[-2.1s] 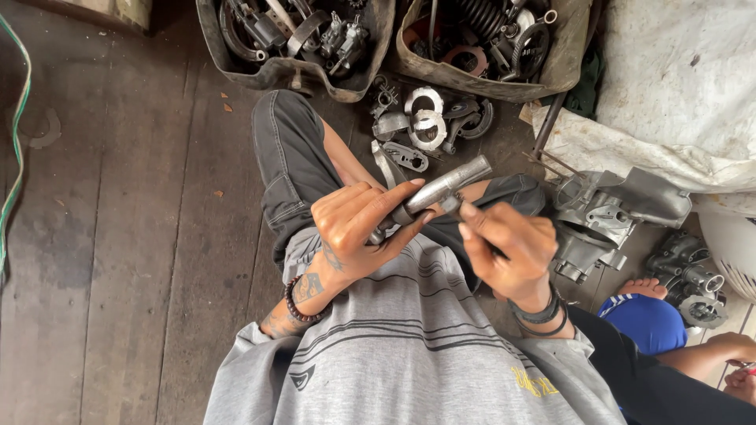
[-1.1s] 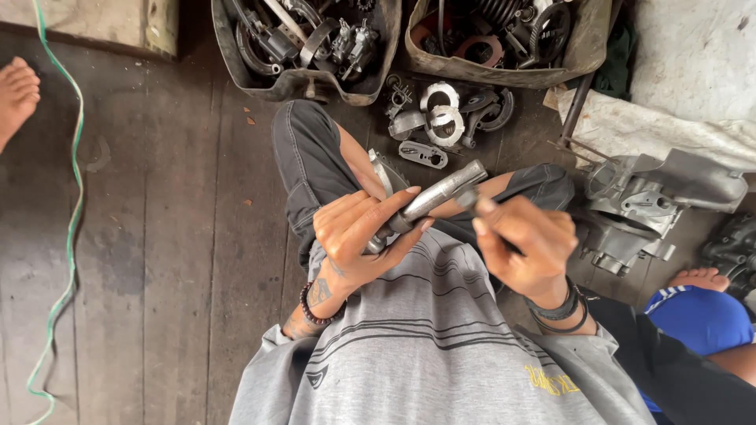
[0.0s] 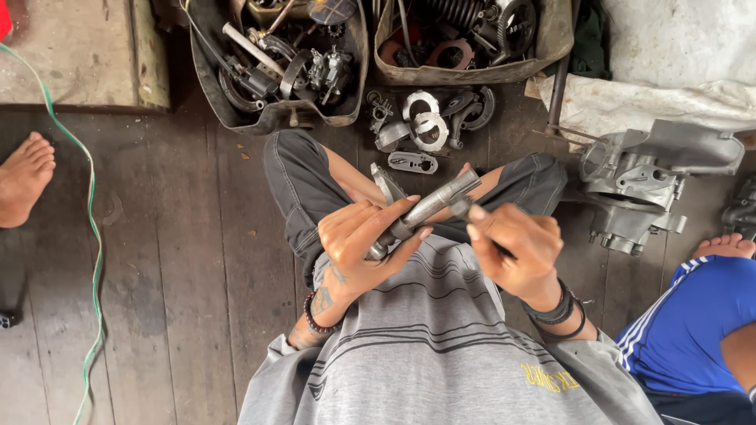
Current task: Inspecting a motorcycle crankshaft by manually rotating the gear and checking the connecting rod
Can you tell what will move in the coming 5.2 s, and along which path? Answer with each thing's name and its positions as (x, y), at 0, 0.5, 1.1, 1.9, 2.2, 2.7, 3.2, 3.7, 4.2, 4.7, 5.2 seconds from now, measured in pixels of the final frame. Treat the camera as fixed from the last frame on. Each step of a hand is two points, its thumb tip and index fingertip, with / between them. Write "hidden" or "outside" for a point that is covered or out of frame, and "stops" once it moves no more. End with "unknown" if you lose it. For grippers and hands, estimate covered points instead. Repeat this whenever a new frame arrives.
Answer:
metal shaft with toothed sector gear: (411, 218) (417, 217) (420, 216) (420, 218) (421, 218) (432, 237) (433, 236) (430, 226) (426, 221) stops
small black wire brush: (489, 235) (499, 231) (490, 223) (496, 238) (508, 229) (551, 192) (492, 229) (489, 232) (473, 221) (478, 209) (522, 186)
left hand: (424, 220)/(416, 197) (430, 223)/(422, 198) (431, 224)/(423, 200) (426, 220)/(424, 200) (427, 219)/(426, 200) (445, 244)/(441, 219) (445, 254)/(439, 226) (427, 247)/(427, 214) (423, 243)/(423, 211) (422, 238)/(427, 210) (421, 236)/(426, 210)
right hand: (470, 220)/(464, 209) (482, 213)/(478, 213) (467, 215)/(459, 215) (475, 230)/(476, 221) (487, 223)/(491, 206) (543, 187)/(526, 193) (482, 233)/(482, 194) (480, 214)/(475, 208) (482, 209)/(459, 179) (473, 217)/(453, 171) (504, 178)/(496, 156)

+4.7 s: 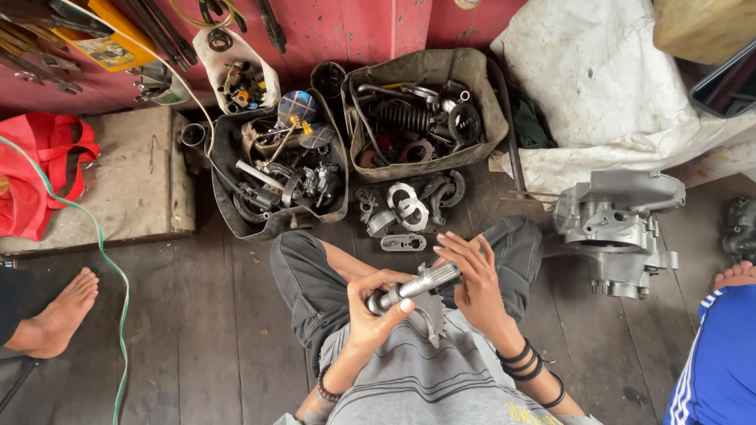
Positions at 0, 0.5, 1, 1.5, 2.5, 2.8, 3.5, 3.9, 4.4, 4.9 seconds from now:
metal shaft with toothed sector gear: (416, 288) (416, 286) (410, 284) (407, 281) (413, 282) (411, 275) (402, 283) (389, 273) stops
small black wire brush: (465, 279) (494, 252) (470, 268) (469, 271) (460, 280) (480, 242) (532, 230) (472, 266) (485, 257) (470, 274)
left hand: (413, 305)/(415, 282) (412, 303)/(414, 281) (407, 299)/(408, 277) (403, 297)/(404, 275) (410, 298)/(414, 278) (395, 282)/(403, 256) (373, 270)/(397, 260) (417, 283)/(385, 251) (404, 278)/(391, 256) (407, 276)/(395, 255)
right hand: (465, 288)/(435, 249) (478, 248)/(466, 231) (457, 253)/(448, 237) (473, 275)/(442, 247) (466, 285)/(432, 246) (471, 256)/(469, 236) (521, 231)/(526, 230) (460, 265)/(462, 261) (474, 261)/(473, 251) (459, 271)/(458, 266)

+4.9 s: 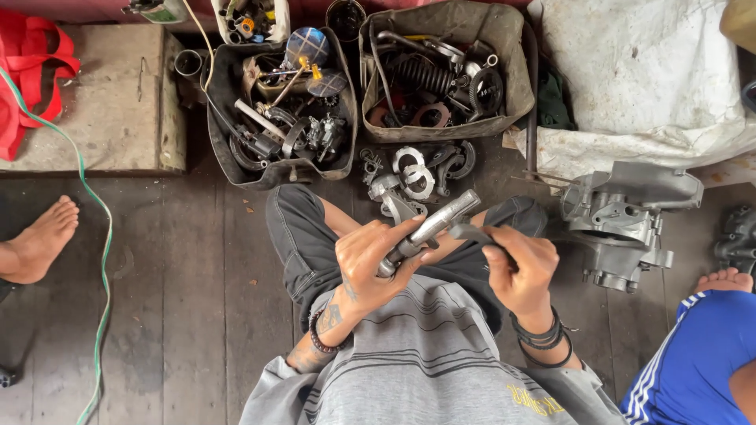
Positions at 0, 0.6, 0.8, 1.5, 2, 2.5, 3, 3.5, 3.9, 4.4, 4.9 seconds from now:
metal shaft with toothed sector gear: (415, 240) (424, 241) (422, 240) (409, 237) (409, 239) (422, 238) (434, 234) (423, 245) (414, 244) (439, 268) (445, 253)
small black wire brush: (493, 246) (504, 253) (514, 240) (513, 228) (495, 241) (501, 242) (524, 235) (545, 216) (521, 215) (499, 229) (513, 230)
left hand: (430, 242)/(421, 217) (439, 248)/(433, 221) (439, 245)/(430, 220) (425, 244)/(416, 219) (426, 247)/(417, 221) (436, 246)/(428, 222) (445, 248)/(438, 221) (432, 262)/(427, 236) (416, 258)/(416, 233) (420, 259)/(440, 255) (422, 241)/(446, 242)
right hand: (484, 242)/(479, 235) (493, 248)/(488, 247) (509, 236)/(500, 238) (510, 224)/(498, 218) (485, 243)/(479, 233) (495, 240)/(488, 232) (520, 231)/(507, 223) (551, 217)/(528, 216) (513, 219)/(505, 216) (470, 220)/(482, 232) (474, 257)/(478, 265)

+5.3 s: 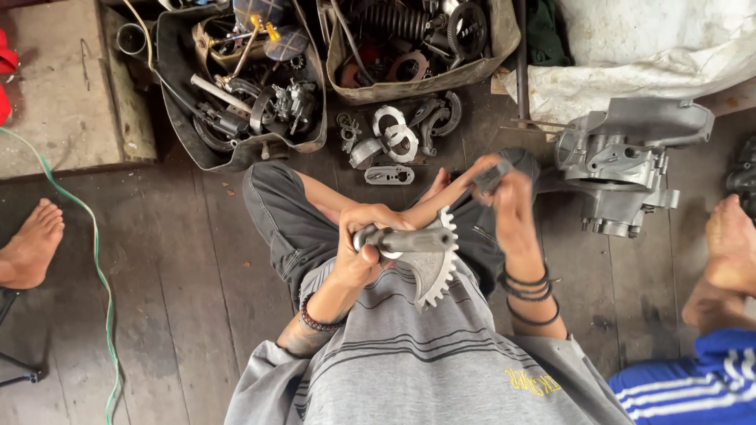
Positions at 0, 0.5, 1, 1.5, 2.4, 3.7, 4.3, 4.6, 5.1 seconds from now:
metal shaft with toothed sector gear: (416, 247) (427, 254) (415, 253) (414, 242) (419, 229) (414, 230) (427, 229) (435, 229) (442, 227)
small black wire brush: (478, 188) (494, 198) (504, 181) (483, 227) (477, 223) (467, 217) (473, 228) (496, 215) (511, 210)
left hand: (367, 257)/(412, 228) (443, 284)/(414, 232) (431, 264)/(420, 229) (414, 238)/(410, 211) (418, 226)/(419, 202) (410, 230)/(406, 210) (420, 232)/(420, 206) (429, 226)/(435, 208) (443, 226)/(442, 211)
right hand: (519, 186)/(462, 190) (454, 212)/(441, 192) (522, 207)/(471, 148) (462, 222)/(476, 218) (458, 217)/(470, 214) (452, 213)/(464, 211) (453, 222)/(466, 219) (484, 210)/(494, 209) (499, 205)/(507, 204)

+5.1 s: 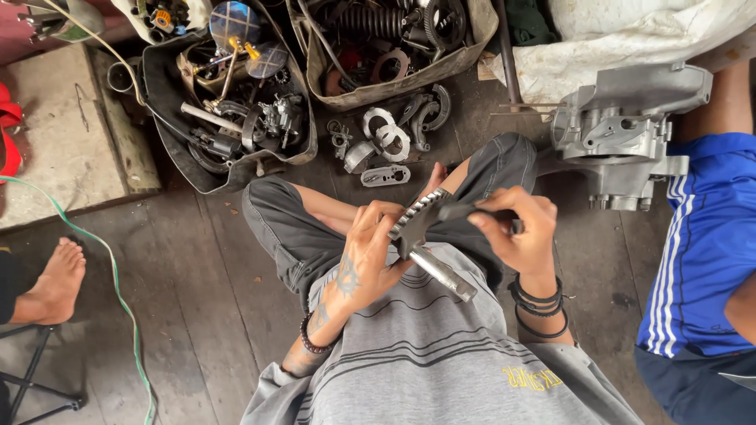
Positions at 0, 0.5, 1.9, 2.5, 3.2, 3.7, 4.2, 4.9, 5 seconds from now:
metal shaft with toothed sector gear: (416, 241) (408, 247) (430, 237) (441, 232) (401, 250) (403, 261) (423, 261) (440, 252) (443, 249)
small black wire brush: (484, 215) (465, 220) (487, 204) (500, 201) (487, 210) (494, 201) (491, 217) (515, 198) (519, 197)
left hand: (418, 239)/(413, 226) (413, 247)/(397, 232) (420, 236)/(425, 212) (429, 235)/(434, 212) (421, 244)/(397, 251) (427, 262)/(404, 260) (438, 250)/(419, 250) (454, 244)/(435, 239) (459, 244)/(438, 235)
right hand: (471, 212)/(481, 209) (454, 218)/(464, 216) (474, 202)/(481, 200) (484, 200)/(495, 197) (464, 196)/(478, 199) (474, 182)/(484, 191) (470, 191)/(485, 206) (499, 167)/(507, 195) (505, 168)/(510, 195)

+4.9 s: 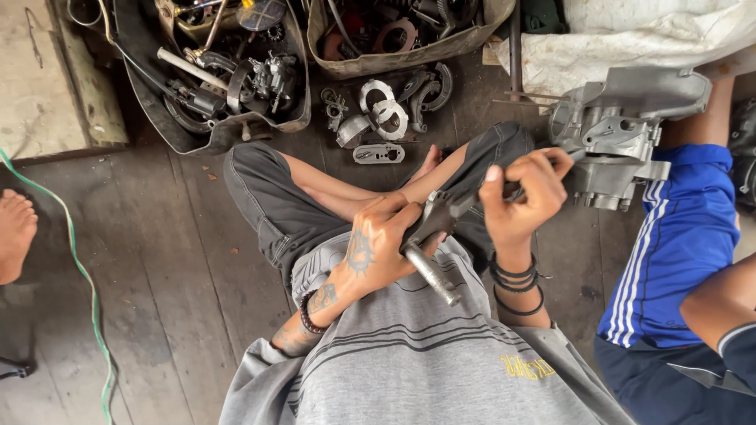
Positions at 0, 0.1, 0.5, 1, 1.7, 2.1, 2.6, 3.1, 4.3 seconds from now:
metal shaft with toothed sector gear: (423, 240) (426, 237) (425, 215) (415, 225) (409, 228) (403, 226) (413, 220) stops
small black wire brush: (507, 190) (511, 190) (495, 200) (465, 217) (449, 233) (444, 229) (459, 216) (474, 200) (459, 221)
left hand: (439, 233)/(419, 225) (443, 233)/(423, 222) (434, 224)/(416, 212) (418, 230)/(401, 221) (401, 234)/(389, 218) (398, 223)/(380, 224) (416, 216)/(395, 216) (422, 218)/(402, 211) (414, 221)/(394, 218)
right hand: (495, 156)/(498, 186) (501, 158)/(501, 186) (486, 191)/(482, 184) (445, 206)/(448, 204) (428, 216)/(427, 216) (425, 220)/(428, 221) (446, 206)/(447, 206) (457, 188)/(456, 186) (442, 209)/(443, 209)

